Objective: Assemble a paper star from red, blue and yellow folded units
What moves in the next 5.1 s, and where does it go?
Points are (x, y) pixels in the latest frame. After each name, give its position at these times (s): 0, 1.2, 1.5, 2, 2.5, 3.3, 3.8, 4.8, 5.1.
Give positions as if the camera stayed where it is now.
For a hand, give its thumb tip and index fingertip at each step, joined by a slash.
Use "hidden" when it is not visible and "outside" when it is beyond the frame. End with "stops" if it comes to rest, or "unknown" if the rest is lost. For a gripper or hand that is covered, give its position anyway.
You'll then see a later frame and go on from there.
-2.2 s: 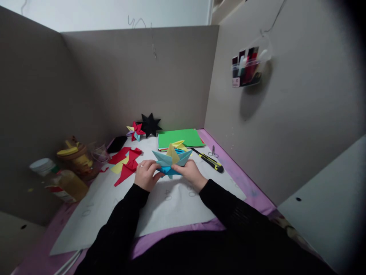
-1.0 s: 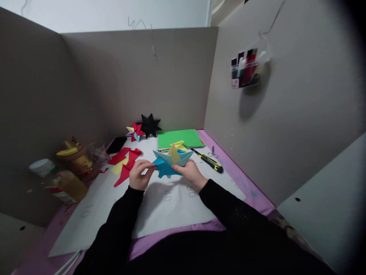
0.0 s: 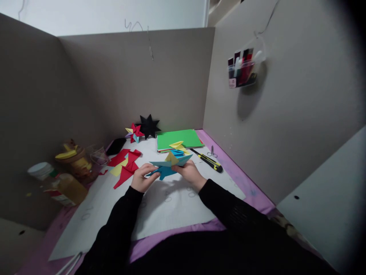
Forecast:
left hand: (159, 172)/(159, 170) (161, 171)/(154, 176) (162, 172)/(157, 175) (161, 169)/(153, 178) (147, 161)/(147, 162) (167, 173)/(165, 166) (165, 170)/(164, 167) (144, 160)/(154, 164) (159, 168)/(161, 162)
right hand: (171, 168)/(170, 162) (169, 173)/(167, 164) (168, 174)/(166, 164) (169, 175)/(166, 164) (173, 165)/(172, 158) (167, 171)/(166, 164) (167, 172)/(166, 162) (169, 169)/(169, 160) (169, 168)/(169, 160)

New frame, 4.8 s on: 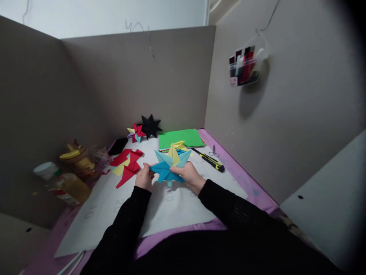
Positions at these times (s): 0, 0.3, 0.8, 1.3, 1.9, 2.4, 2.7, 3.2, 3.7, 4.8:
partly assembled blue and yellow paper star: (170, 165) (171, 165) (171, 166) (175, 162) (169, 166) (162, 167) (160, 169) (166, 172) (168, 172) (168, 168)
left hand: (146, 160)/(156, 163) (160, 167)/(163, 161) (156, 165)/(155, 169) (149, 162)/(152, 164) (166, 169)/(165, 166) (160, 168)/(159, 166) (159, 171)/(158, 169) (165, 176)/(164, 176) (166, 177)/(164, 178) (164, 168)/(163, 169)
right hand: (170, 169)/(170, 159) (171, 168)/(170, 159) (170, 169)/(170, 160) (174, 164)/(174, 157) (169, 170)/(168, 161) (172, 166)/(172, 161) (186, 160)/(177, 159) (173, 175)/(172, 172) (173, 175)/(176, 176) (169, 170)/(168, 164)

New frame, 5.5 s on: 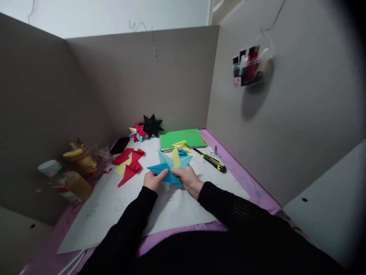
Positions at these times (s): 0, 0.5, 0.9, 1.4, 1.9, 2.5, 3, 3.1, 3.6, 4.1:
partly assembled blue and yellow paper star: (171, 167) (212, 142) (212, 142) (211, 142) (194, 149) (179, 162) (186, 156) (186, 155) (173, 167) (189, 151)
yellow folded paper unit: (181, 145) (181, 145) (181, 145) (183, 145) (170, 151) (158, 160) (156, 160) (156, 166) (162, 183) (161, 168)
left hand: (169, 170)/(167, 171) (161, 159)/(159, 161) (173, 141)/(172, 142) (178, 144)/(176, 142) (160, 153)/(160, 146) (158, 160)/(151, 155) (152, 159)/(146, 155) (154, 160)/(148, 155) (167, 168)/(163, 159) (162, 162)/(158, 162)
right hand: (171, 169)/(171, 163) (210, 143)/(212, 142) (209, 143)/(211, 144) (210, 142)/(211, 144) (195, 149)/(194, 149) (179, 164)/(177, 157) (186, 156)/(185, 153) (187, 155)/(186, 154) (175, 171)/(171, 161) (189, 152)/(191, 149)

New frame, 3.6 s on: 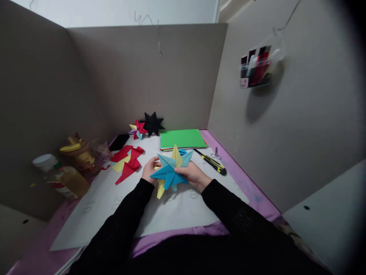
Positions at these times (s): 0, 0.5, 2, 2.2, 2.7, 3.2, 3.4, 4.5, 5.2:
partly assembled blue and yellow paper star: (173, 167) (190, 151) (183, 155) (185, 153) (181, 156) (172, 158) (172, 160) (176, 158) (176, 162)
yellow folded paper unit: (161, 183) (161, 168) (167, 170) (165, 169) (172, 170) (162, 168) (159, 169) (156, 163) (165, 168)
left hand: (167, 167)/(163, 158) (162, 162)/(158, 161) (165, 163)/(163, 167) (163, 162)/(160, 166) (170, 166)/(169, 163) (162, 163)/(160, 163) (160, 164)/(157, 164) (155, 159)/(153, 160) (162, 164)/(157, 167)
right hand: (175, 171)/(171, 161) (190, 153)/(191, 149) (183, 158)/(183, 154) (186, 155)/(187, 151) (182, 158)/(182, 155) (189, 154)/(181, 154) (191, 157)/(180, 158) (179, 163)/(178, 159) (176, 166)/(174, 162)

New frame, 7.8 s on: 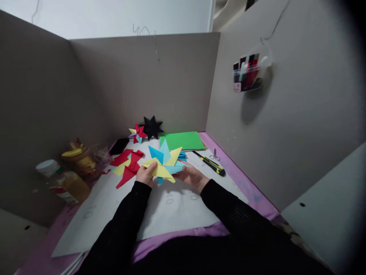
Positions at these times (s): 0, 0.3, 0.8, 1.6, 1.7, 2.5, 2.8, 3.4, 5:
partly assembled blue and yellow paper star: (166, 160) (168, 169) (173, 176) (176, 174) (176, 174) (175, 176) (175, 175) (175, 176) (170, 170)
yellow folded paper unit: (160, 170) (157, 175) (162, 177) (163, 175) (163, 176) (162, 176) (162, 176) (163, 176) hidden
left hand: (158, 162)/(156, 160) (158, 166)/(157, 165) (166, 173)/(162, 170) (164, 167)/(156, 154) (165, 167)/(156, 154) (158, 163)/(155, 157) (160, 164)/(155, 158) (167, 170)/(152, 151) unknown
right hand: (184, 167)/(170, 159) (200, 154)/(176, 157) (179, 179)/(173, 174) (176, 177)/(175, 175) (176, 177)/(175, 175) (176, 178)/(176, 177) (176, 179)/(177, 177) (176, 179)/(175, 178) (187, 160)/(173, 163)

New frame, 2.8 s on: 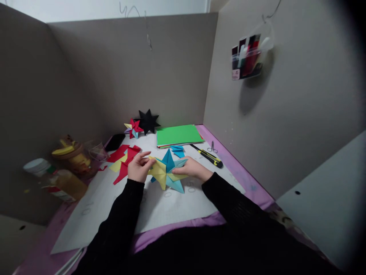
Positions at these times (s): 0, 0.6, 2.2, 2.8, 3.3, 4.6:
partly assembled blue and yellow paper star: (172, 170) (171, 171) (166, 164) (158, 159) (164, 160) (167, 161)
yellow folded paper unit: (159, 171) (159, 171) hidden (150, 167) (156, 170) (157, 170)
left hand: (156, 159)/(150, 153) (164, 165)/(147, 146) unknown
right hand: (173, 173)/(173, 171) (173, 173)/(172, 172) (183, 153)/(169, 157) (181, 163)/(167, 151) (171, 173)/(163, 167) (170, 177)/(163, 167)

